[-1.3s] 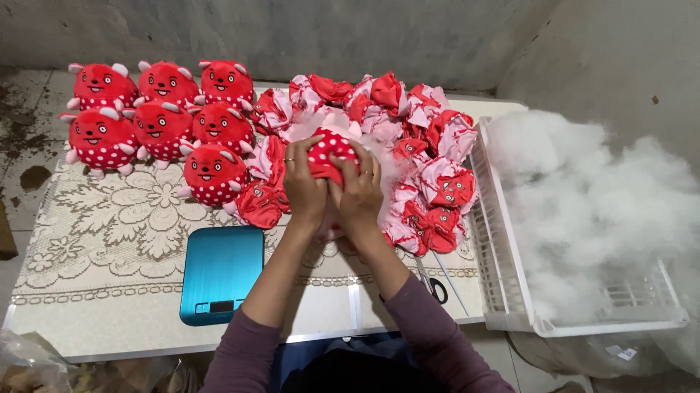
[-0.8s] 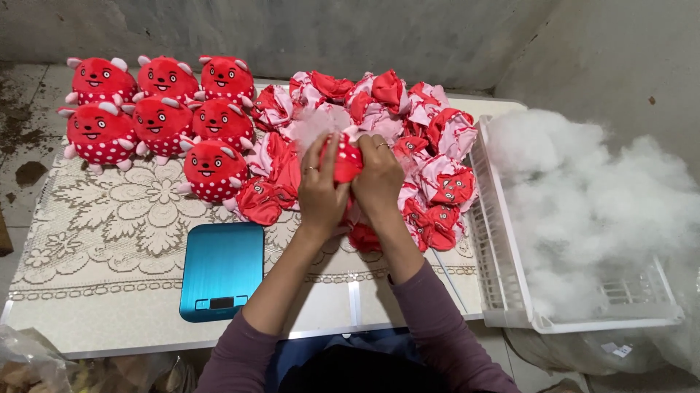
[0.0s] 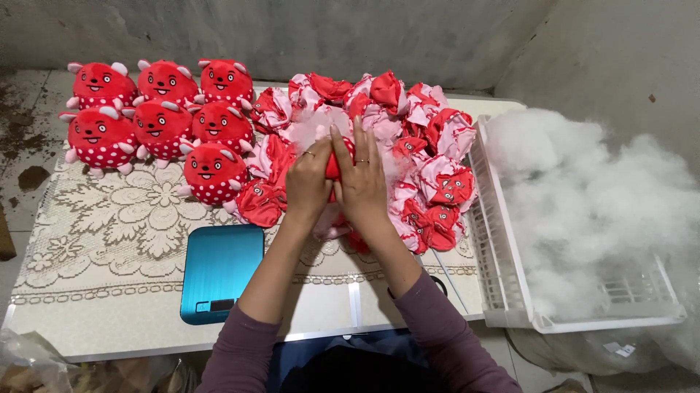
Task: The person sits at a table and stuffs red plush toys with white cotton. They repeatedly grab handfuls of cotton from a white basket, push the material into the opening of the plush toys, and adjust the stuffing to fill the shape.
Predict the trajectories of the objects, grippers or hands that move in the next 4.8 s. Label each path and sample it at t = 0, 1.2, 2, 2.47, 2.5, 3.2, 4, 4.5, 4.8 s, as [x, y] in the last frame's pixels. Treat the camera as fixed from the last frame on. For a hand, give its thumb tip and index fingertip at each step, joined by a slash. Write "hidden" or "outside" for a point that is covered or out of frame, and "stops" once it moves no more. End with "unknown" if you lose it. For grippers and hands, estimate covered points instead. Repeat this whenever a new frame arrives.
left hand: [322, 166]/[332, 143] [327, 164]/[330, 143] [322, 157]/[323, 137] [348, 172]/[339, 140] [350, 172]/[339, 140] [324, 161]/[323, 131] [322, 164]/[324, 127] [346, 163]/[310, 129] [323, 157]/[318, 133]
right hand: [337, 176]/[333, 130] [339, 179]/[344, 135] [336, 171]/[353, 145] [349, 161]/[350, 118] [350, 161]/[349, 120] [324, 154]/[323, 131] [331, 155]/[332, 128] [351, 139]/[353, 148] [332, 155]/[341, 160]

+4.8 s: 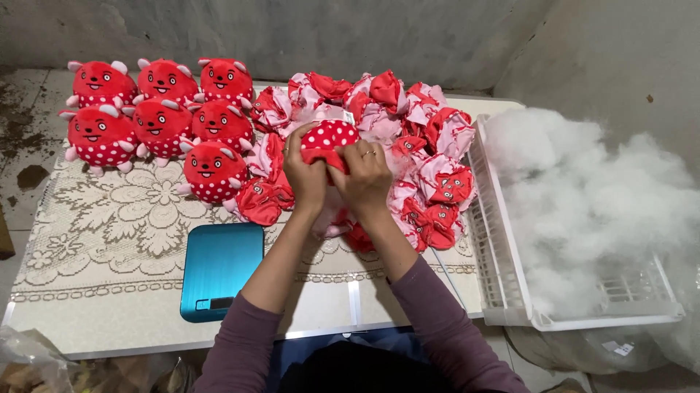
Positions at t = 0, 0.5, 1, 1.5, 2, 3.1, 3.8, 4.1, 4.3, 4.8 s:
red polka-dot plush toy: [329, 144] [333, 149] [328, 141] [340, 143] [324, 148] [332, 217] [327, 217] [339, 216] [339, 213] [331, 204]
clump of white cotton: [321, 123] [321, 123] [321, 123] [321, 123] [321, 123] [333, 161] [367, 156] [351, 146] [334, 141] [338, 143]
left hand: [323, 154]/[318, 130] [339, 157]/[322, 129] [336, 143]/[319, 120] [350, 165]/[349, 140] [306, 150]/[309, 126] [338, 194]/[353, 149] [324, 194]/[340, 162] [344, 193]/[363, 188] [337, 193]/[364, 178] [310, 186]/[337, 151]
right hand: [332, 152]/[340, 157] [341, 152]/[334, 131] [346, 162]/[351, 124] [339, 147]/[347, 121] [330, 167]/[325, 132] [357, 179]/[352, 160] [442, 134]/[453, 121] [411, 140]/[409, 132] [361, 161]/[365, 135] [357, 178]/[349, 164]

